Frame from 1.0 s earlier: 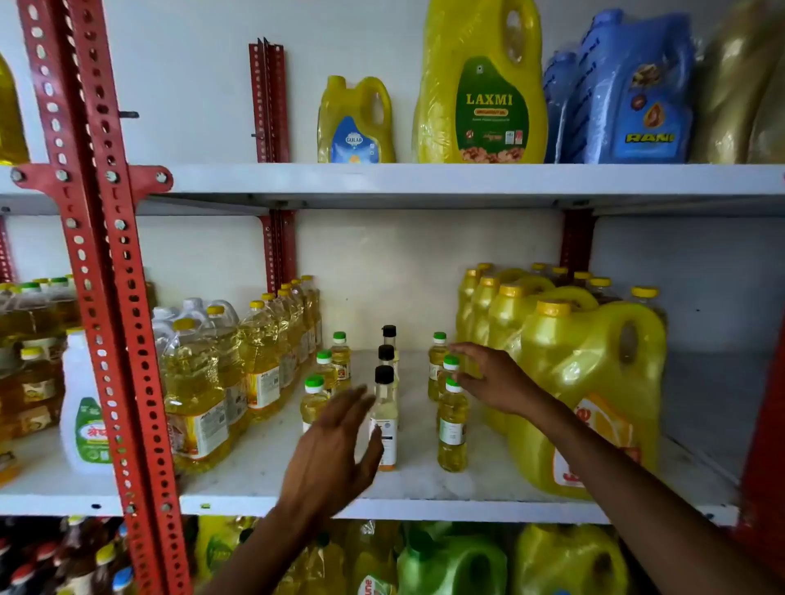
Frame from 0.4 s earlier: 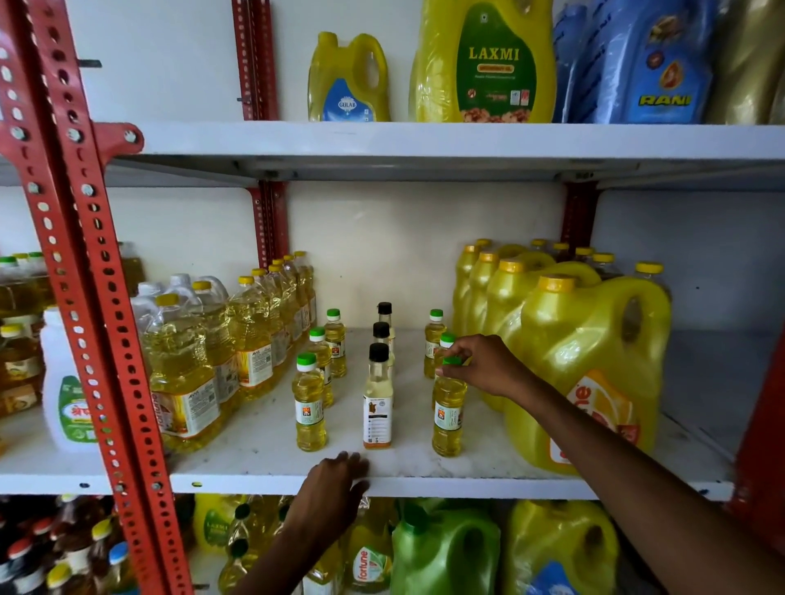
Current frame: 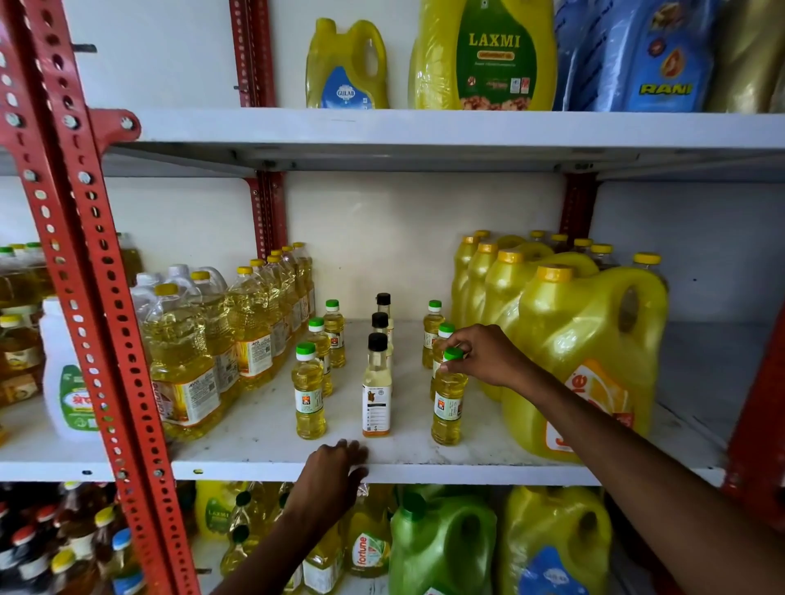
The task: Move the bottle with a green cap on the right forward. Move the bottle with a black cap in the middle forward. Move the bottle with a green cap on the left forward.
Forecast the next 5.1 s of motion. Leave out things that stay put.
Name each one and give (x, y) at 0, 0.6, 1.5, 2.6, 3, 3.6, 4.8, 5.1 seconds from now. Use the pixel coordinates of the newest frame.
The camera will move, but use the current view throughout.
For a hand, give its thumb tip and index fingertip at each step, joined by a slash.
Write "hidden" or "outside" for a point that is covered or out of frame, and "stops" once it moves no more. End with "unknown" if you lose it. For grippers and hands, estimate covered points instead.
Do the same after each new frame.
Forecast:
small oil bottle with green cap: (449, 400) (458, 412) (456, 418) stops
clear bottle with black cap: (377, 388) (377, 388) (377, 388) (378, 392) (377, 404) (376, 407) stops
left hand: (367, 465)/(370, 441) (367, 465)/(369, 442) (317, 480)/(338, 443) (316, 480)/(336, 441) (314, 481)/(334, 443) (315, 483)/(336, 446) (255, 475)/(277, 448) (257, 483)/(276, 453)
right hand: (443, 371)/(443, 347) (449, 381)/(451, 359) (388, 350)/(378, 319) (369, 362)/(368, 346) (363, 371)/(366, 353) (365, 374)/(367, 358) (302, 355)/(295, 349) (287, 359)/(295, 345)

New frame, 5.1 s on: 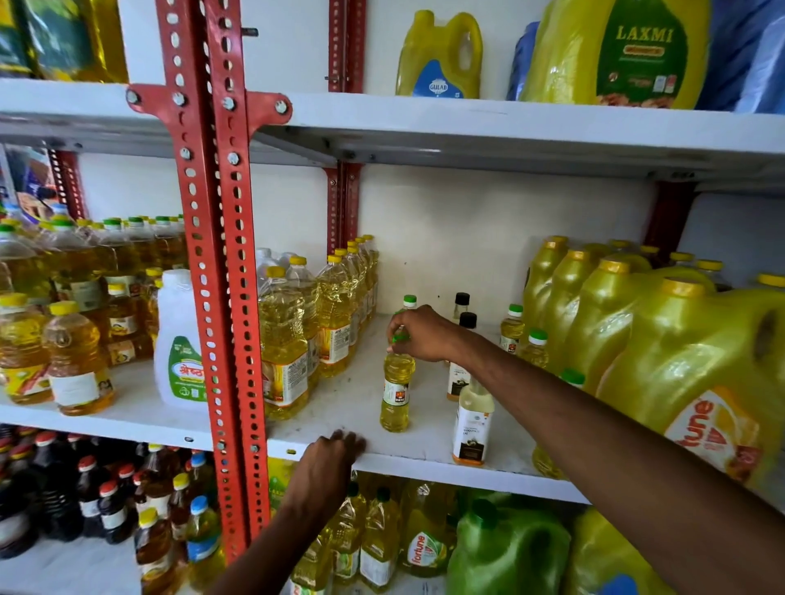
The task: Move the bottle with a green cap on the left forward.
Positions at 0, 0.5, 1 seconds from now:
small oil bottle with green cap: (396, 385) (396, 396) (395, 403)
right hand: (388, 352)/(392, 338) (392, 367)/(390, 352) (390, 373)/(388, 358)

